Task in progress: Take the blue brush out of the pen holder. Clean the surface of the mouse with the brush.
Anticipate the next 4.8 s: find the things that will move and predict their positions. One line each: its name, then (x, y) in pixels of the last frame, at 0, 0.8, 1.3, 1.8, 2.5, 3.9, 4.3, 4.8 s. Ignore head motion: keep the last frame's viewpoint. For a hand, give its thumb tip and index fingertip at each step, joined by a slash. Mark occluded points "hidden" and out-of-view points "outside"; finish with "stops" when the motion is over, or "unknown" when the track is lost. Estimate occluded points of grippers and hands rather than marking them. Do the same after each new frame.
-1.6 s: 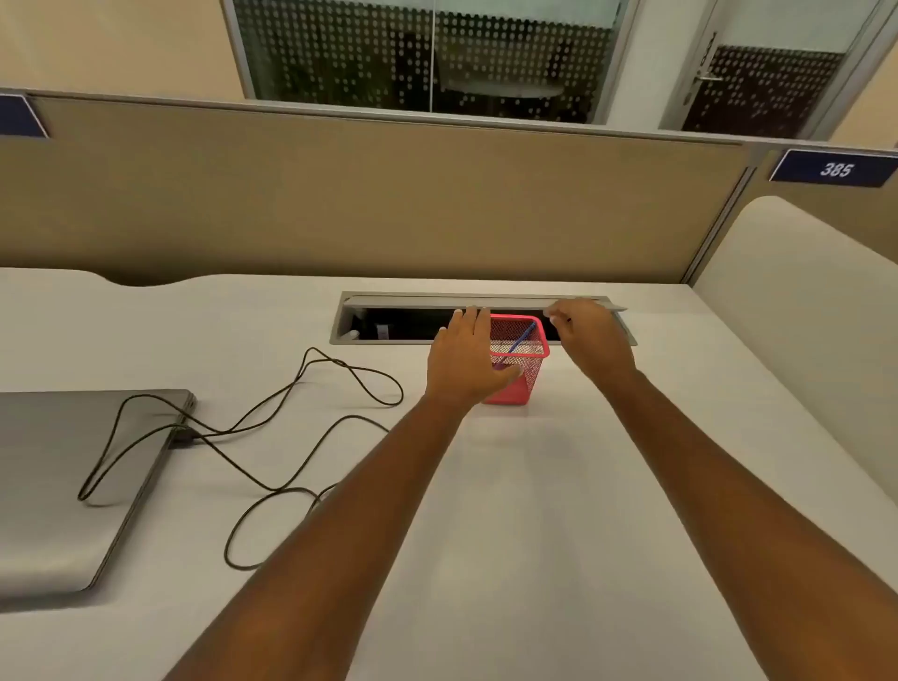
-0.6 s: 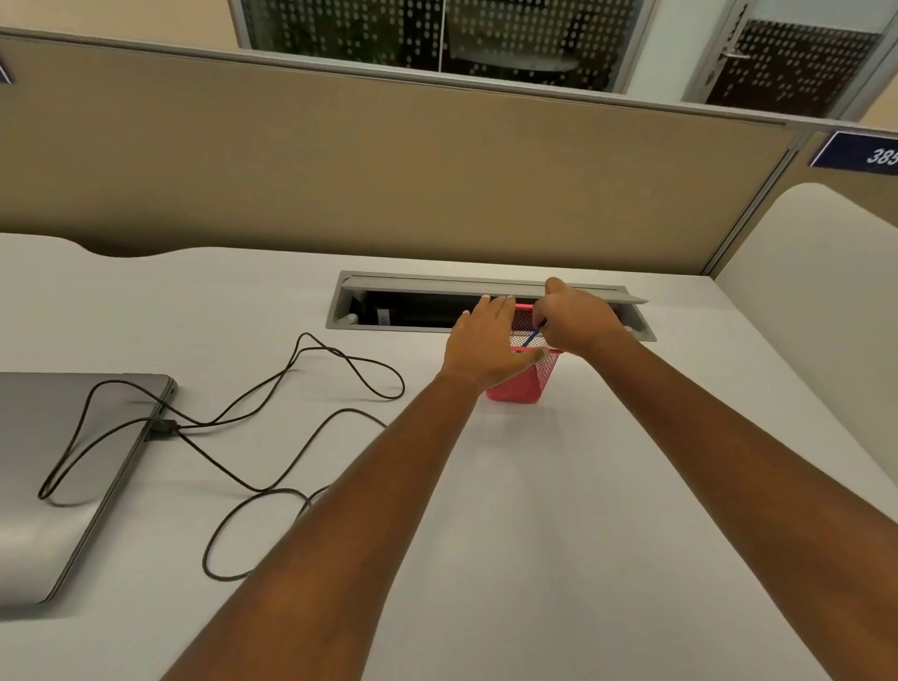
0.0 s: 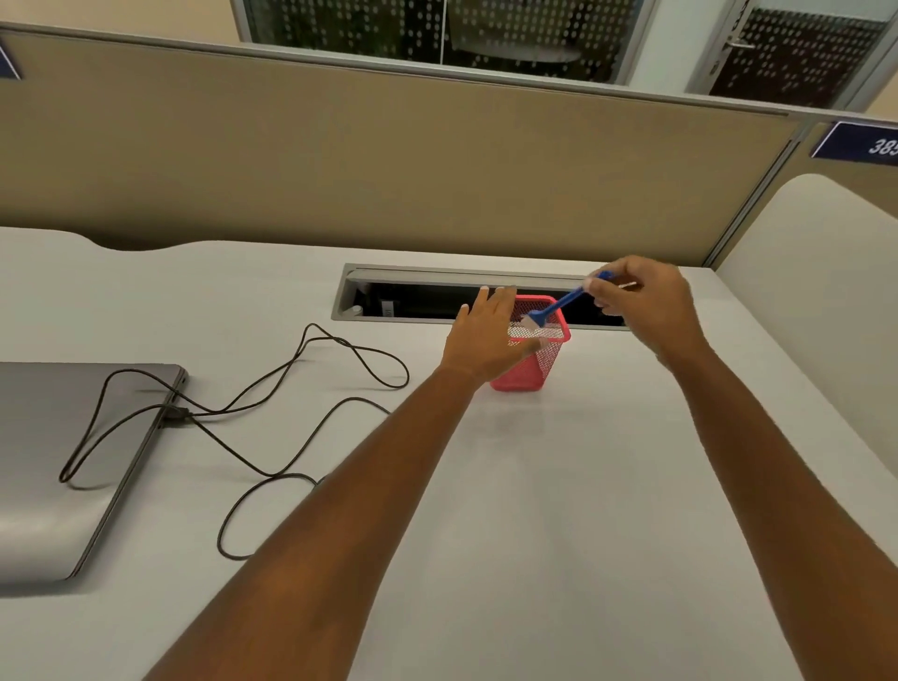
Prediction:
small blue brush: (567, 299) (498, 497) (408, 531) (360, 511) (375, 493) (400, 497) (370, 621) (384, 577)
left hand: (544, 336)/(512, 282) (309, 481)/(306, 435) outside/(277, 502) outside/(295, 503) outside/(292, 504) outside/(294, 506) outside/(296, 508) outside/(294, 508)
right hand: (589, 279)/(592, 280) (516, 480)/(513, 479) (423, 495)/(422, 494) (371, 473)/(376, 471) (398, 457)/(401, 458) (417, 463)/(430, 457) (384, 591)/(378, 590) (411, 527)/(406, 530)

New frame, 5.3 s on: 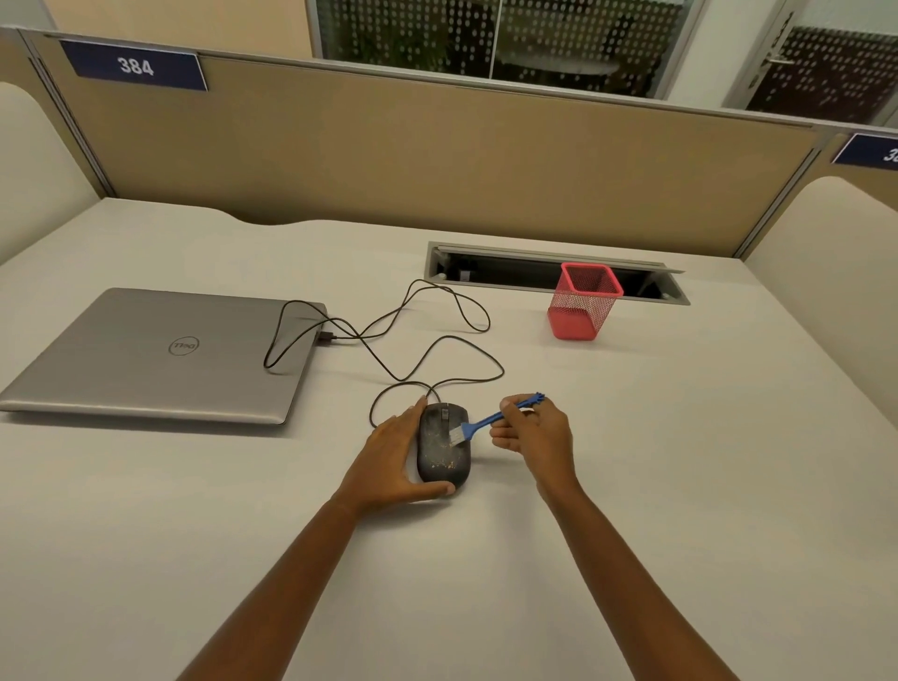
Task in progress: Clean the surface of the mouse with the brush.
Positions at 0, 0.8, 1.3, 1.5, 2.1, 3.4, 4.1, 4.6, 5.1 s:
small blue brush: (497, 417) (484, 452) (491, 488) (494, 458) (464, 465) (460, 461) (407, 407) (399, 401) (384, 382)
left hand: (461, 485)/(429, 394) (461, 483)/(431, 399) (461, 492)/(430, 399) (455, 486)/(431, 399) (450, 487)/(427, 400) (431, 488)/(413, 401) (402, 352)/(403, 347) (384, 364)/(386, 358) (368, 349)/(374, 347)
right hand: (507, 399)/(507, 401) (481, 452)/(470, 448) (494, 502)/(483, 490) (491, 468)/(481, 457) (469, 470)/(459, 464) (457, 460)/(450, 459) (429, 407)/(433, 399) (409, 474)/(455, 417) (410, 469)/(459, 412)

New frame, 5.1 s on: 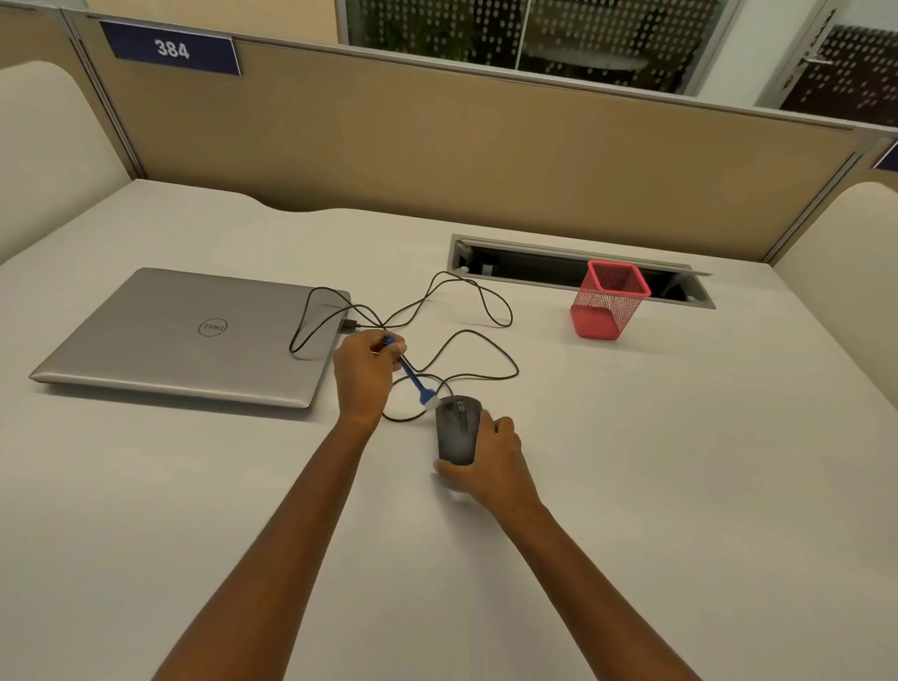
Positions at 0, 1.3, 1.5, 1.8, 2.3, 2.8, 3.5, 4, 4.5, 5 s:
small blue brush: (410, 372) (400, 362) (412, 373) (450, 352) (488, 365) (498, 416) (510, 471) (491, 451) (464, 428) (468, 480)
left hand: (395, 339)/(400, 337) (386, 334)/(389, 341) (396, 339)/(396, 347) (449, 315)/(449, 312) (470, 474)/(439, 370) (476, 475)/(442, 382) stops
right hand: (432, 459)/(481, 405) (432, 458)/(483, 405) (432, 453)/(481, 409) (448, 370)/(467, 344) (481, 366)/(480, 364) (492, 418)/(491, 414) (498, 479)/(491, 466) (486, 461)/(478, 446) (464, 433)/(458, 419) (460, 503)/(460, 483)

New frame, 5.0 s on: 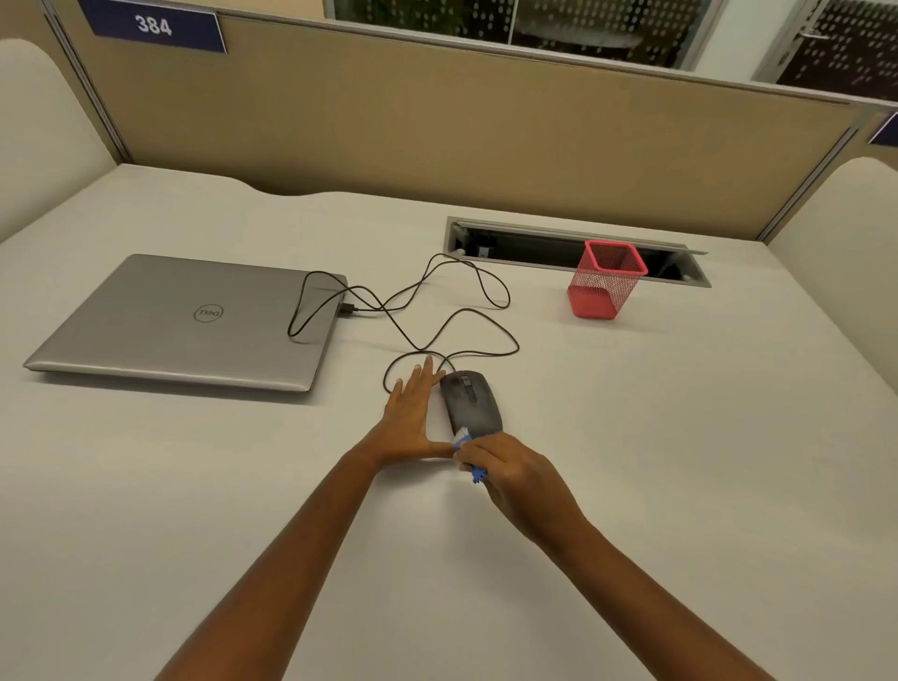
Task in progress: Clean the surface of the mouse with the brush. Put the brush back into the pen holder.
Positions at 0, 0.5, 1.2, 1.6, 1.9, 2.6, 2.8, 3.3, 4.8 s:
small blue brush: (470, 458) (510, 392) (525, 385) (507, 400) (517, 446) (501, 451) (513, 401) (504, 496) (630, 267)
left hand: (472, 452)/(441, 364) (478, 451)/(443, 364) (467, 443)/(447, 358) (489, 444)/(457, 356) (483, 446)/(455, 355) (482, 446)/(451, 354) (478, 447)/(451, 356) (477, 461)/(443, 363) (457, 330)/(441, 307)
right hand: (462, 480)/(462, 461) (508, 392)/(503, 380) (520, 386)/(519, 371) (503, 403)/(498, 391) (513, 450)/(505, 436) (492, 461)/(488, 446) (508, 404)/(503, 393) (496, 500)/(490, 479) (647, 251)/(647, 255)

